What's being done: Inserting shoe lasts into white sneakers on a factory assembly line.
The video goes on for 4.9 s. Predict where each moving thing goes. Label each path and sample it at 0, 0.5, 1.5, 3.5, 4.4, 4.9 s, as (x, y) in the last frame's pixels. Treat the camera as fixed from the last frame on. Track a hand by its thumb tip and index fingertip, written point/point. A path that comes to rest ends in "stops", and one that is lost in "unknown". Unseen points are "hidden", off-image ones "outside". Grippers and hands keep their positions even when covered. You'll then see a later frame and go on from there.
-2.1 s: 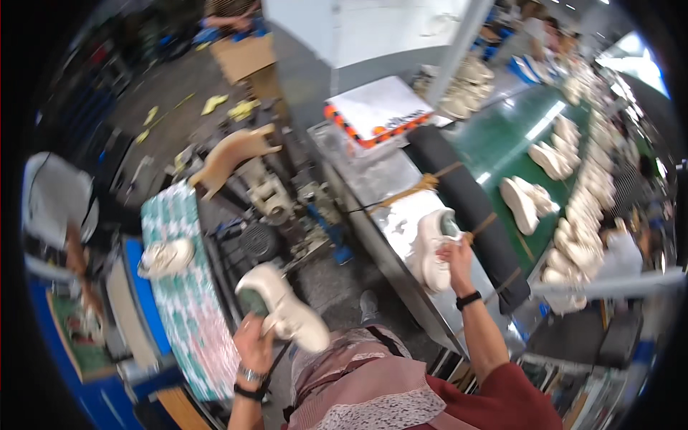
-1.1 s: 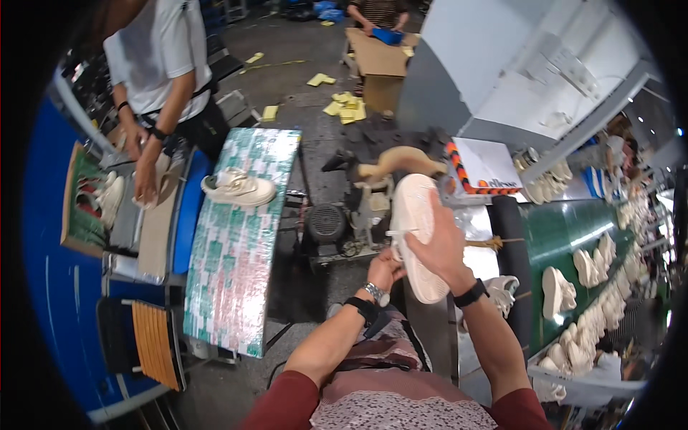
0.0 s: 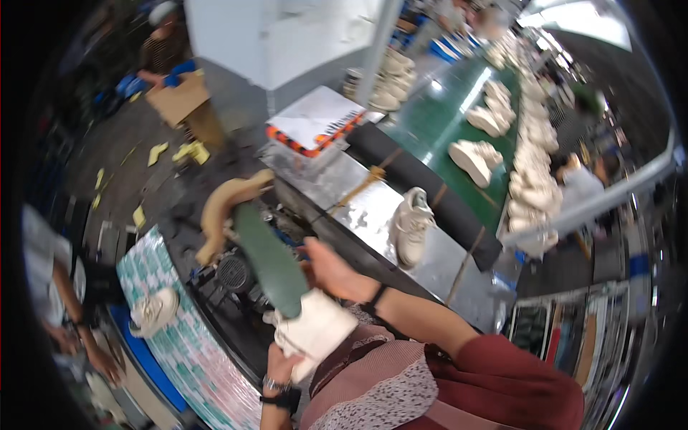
white sneaker: (317, 328) (332, 214) (383, 207) (383, 207) (383, 207) (411, 177)
white sneaker: (412, 226) (412, 226) (325, 246) (301, 368) (390, 195) (358, 179)
green shoe last: (269, 258) (398, 256) (452, 256) stops
green shoe last: (418, 201) (418, 201) hidden (290, 269) (449, 256) (453, 259)
left hand: (304, 352)/(298, 332) (327, 244)/(313, 228) (302, 250)/(323, 237) (301, 382)/(281, 367) (391, 198)/(371, 167) (363, 174)/(350, 166)
right hand: (308, 238)/(292, 250) (411, 262)/(398, 249) (332, 244)/(339, 197) (301, 280)/(291, 243) (456, 257)/(471, 247) (447, 263)/(463, 244)

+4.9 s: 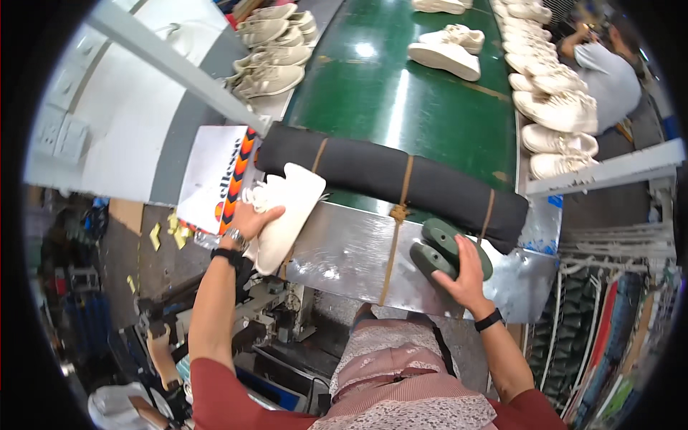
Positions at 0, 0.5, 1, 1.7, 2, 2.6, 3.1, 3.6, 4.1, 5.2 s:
white sneaker: (327, 209) (348, 142) (459, 94) stops
white sneaker: (288, 215) (384, 195) (468, 136) stops
white sneaker: (215, 397) (215, 397) (215, 397) (215, 397) (215, 397) (215, 397) (217, 402) (228, 409) outside (234, 352)
white sneaker: (195, 383) (195, 383) (195, 383) (195, 383) (195, 383) (195, 383) (195, 383) (200, 388) (324, 329) hidden
green shoe last: (432, 264) (453, 272) (439, 265) (490, 337) hidden hidden hidden hidden hidden hidden
green shoe last: (457, 247) (464, 299) (455, 291) (498, 345) hidden hidden hidden hidden hidden hidden
green shoe last: hidden hidden hidden hidden hidden hidden (196, 411) (198, 401) (303, 329) hidden
left hand: (286, 212)/(274, 202) (382, 205)/(390, 167) (430, 266)/(427, 246) (484, 348)/(481, 329) (507, 292)/(508, 283) (418, 375)/(411, 368) (225, 407)/(217, 411) (239, 411)/(245, 418) (273, 429)/outside (247, 348)/(248, 325)
right hand: (442, 272)/(460, 238) (437, 306)/(431, 279) (438, 299)/(448, 309) (498, 351)/(494, 348) (506, 300)/(510, 295) (473, 325)/(474, 316) (243, 392)/(234, 379) (198, 388)/(196, 381) (336, 322)/(329, 319) (224, 380)/(186, 353)

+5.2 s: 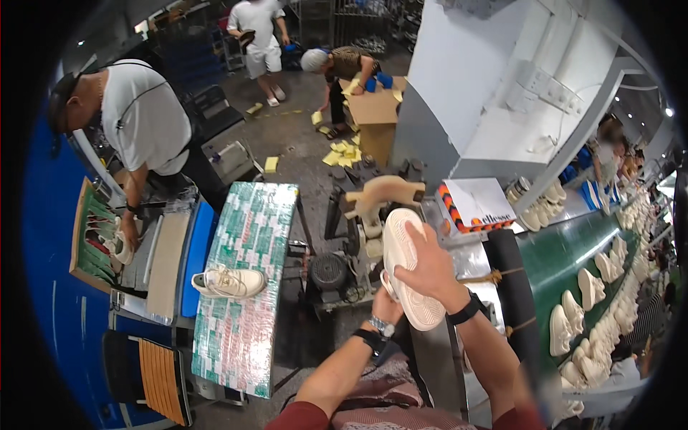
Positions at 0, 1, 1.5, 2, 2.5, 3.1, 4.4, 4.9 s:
white sneaker: (412, 269) (414, 283) (360, 363) (484, 273) (480, 278) stops
white sneaker: hidden (484, 328) (484, 328) (484, 328) (487, 334) (449, 305) (407, 267) (360, 366)
green shoe last: hidden hidden (396, 275) (510, 369) (524, 370) (512, 384) stops
green shoe last: hidden (490, 313) (490, 313) (490, 313) (488, 309) hidden hidden (382, 273)
left hand: (385, 275)/(403, 269) (394, 286)/(416, 279) (344, 365)/(337, 349) (462, 289)/(462, 273) (477, 333)/(477, 323) (412, 300)/(413, 295) (370, 293)/(400, 283) (341, 361)/(346, 347)
right hand: (401, 269)/(415, 224) (404, 302)/(435, 259) (403, 267)/(375, 267) (488, 383)/(515, 377) (507, 374)/(525, 367) (462, 295)/(463, 274) (390, 293)/(426, 252) (391, 266)/(372, 260)

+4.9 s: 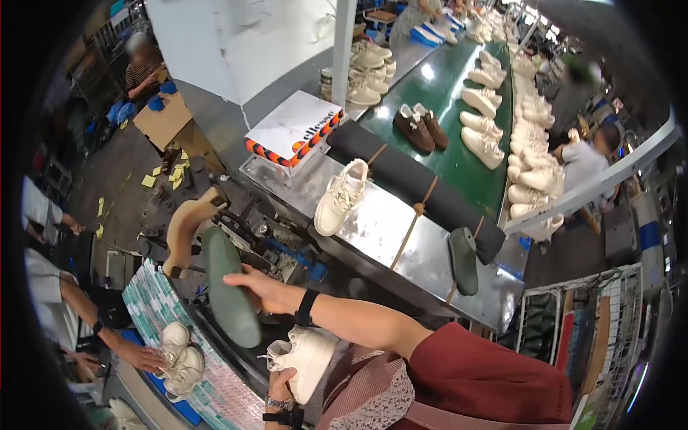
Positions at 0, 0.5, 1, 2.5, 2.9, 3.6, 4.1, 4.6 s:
white sneaker: (341, 198) (343, 188) (375, 180) hidden hidden hidden hidden (484, 135)
white sneaker: (306, 360) (366, 220) (378, 208) hidden hidden hidden hidden (481, 148)
white sneaker: (185, 371) hidden hidden hidden hidden (184, 386) (223, 403) (304, 294)
white sneaker: (174, 342) (174, 342) hidden hidden hidden (165, 356) (268, 315) (405, 221)
green shoe last: (463, 260) (463, 260) (432, 255) hidden hidden hidden hidden hidden
green shoe last: (229, 288) (478, 228) (468, 259) hidden hidden hidden hidden hidden
green shoe last: hidden hidden hidden hidden hidden hidden (202, 404) (266, 299)
green shoe last: hidden hidden hidden hidden hidden (166, 356) (283, 290) hidden
left hand: (291, 367)/(289, 349) (362, 231)/(345, 211) (376, 212)/(373, 190) (469, 349)/(480, 339) (423, 369)/(422, 360) (182, 377)/(179, 385) (232, 409)/(228, 413) (303, 324)/(293, 326)
right hand: (231, 275)/(227, 275) (463, 248)/(487, 228) (430, 263)/(443, 242) (469, 358)/(468, 357) (447, 344)/(447, 340) (178, 359)/(158, 339) (281, 325)/(281, 295) (353, 248)/(347, 235)

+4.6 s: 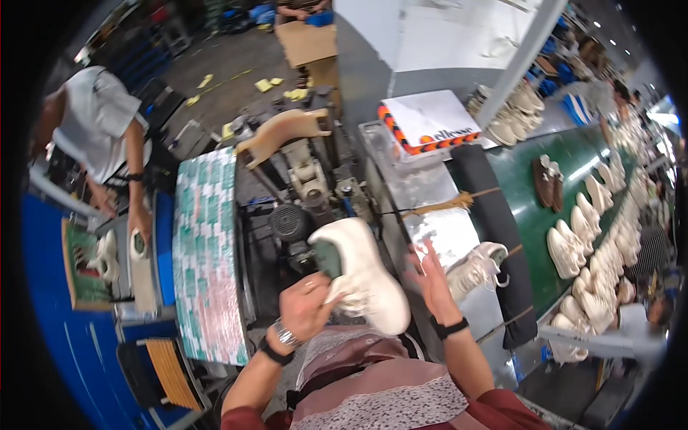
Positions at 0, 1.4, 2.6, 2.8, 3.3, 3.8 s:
white sneaker: (360, 274) (335, 219) (430, 205) (435, 213) stops
white sneaker: (475, 269) (475, 269) (475, 269) (475, 269) (433, 278) (326, 209)
green shoe last: (327, 258) hidden (491, 293) (485, 310) (493, 314) (493, 314)
green shoe last: hidden hidden (468, 245) (468, 245) (417, 243) hidden
left hand: (338, 297)/(328, 293) (325, 227)/(354, 211) (403, 223)/(402, 203) (445, 285)/(442, 251) (422, 276)/(425, 270) (303, 216)/(335, 198)
right hand: (422, 260)/(423, 245) (324, 230)/(334, 179) (466, 306)/(500, 300) (469, 322)/(490, 318) (443, 278)/(460, 252) (297, 210)/(314, 151)

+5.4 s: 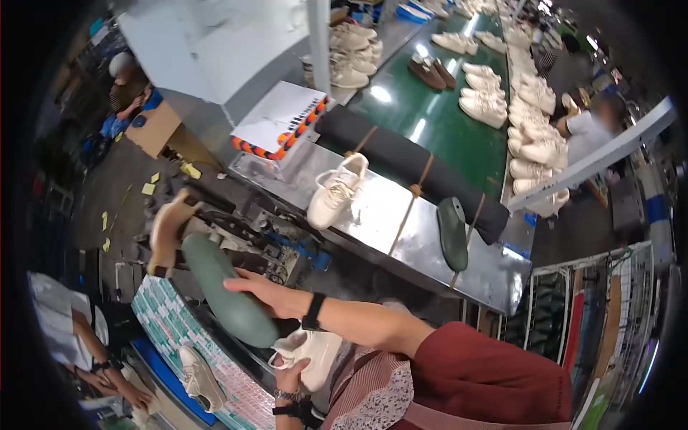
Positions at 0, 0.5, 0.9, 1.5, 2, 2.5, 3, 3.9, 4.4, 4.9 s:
white sneaker: (338, 190) (323, 190) (419, 136) (464, 127) stops
white sneaker: (312, 355) (339, 221) (431, 171) (453, 147) stops
white sneaker: (201, 378) hidden hidden hidden hidden hidden (197, 370) (234, 378) (317, 275) (258, 243)
white sneaker: hidden hidden hidden hidden hidden hidden (175, 352) (376, 242) stops
green shoe last: (453, 233) (453, 233) (434, 238) (446, 267) (477, 352) hidden hidden hidden hidden hidden
green shoe last: (228, 290) (462, 220) (442, 237) (440, 290) (470, 366) hidden hidden hidden hidden hidden
left hand: (308, 360)/(294, 343) (350, 221)/(331, 197) (440, 169)/(439, 139) (424, 285)/(424, 265) (458, 363)/(470, 347) (438, 357)/(440, 347) (204, 390)/(185, 394) (236, 397)/(216, 387) (292, 304)/(278, 272) (264, 264)/(220, 263)
right hand: (225, 286)/(223, 275) (458, 231)/(478, 219) (420, 248)/(427, 222) (438, 293)/(439, 298) (469, 366)/(465, 368) (460, 340)/(458, 338) (282, 357)/(263, 335) (379, 245)/(396, 224) (294, 247)/(279, 254) (213, 260)/(213, 217)

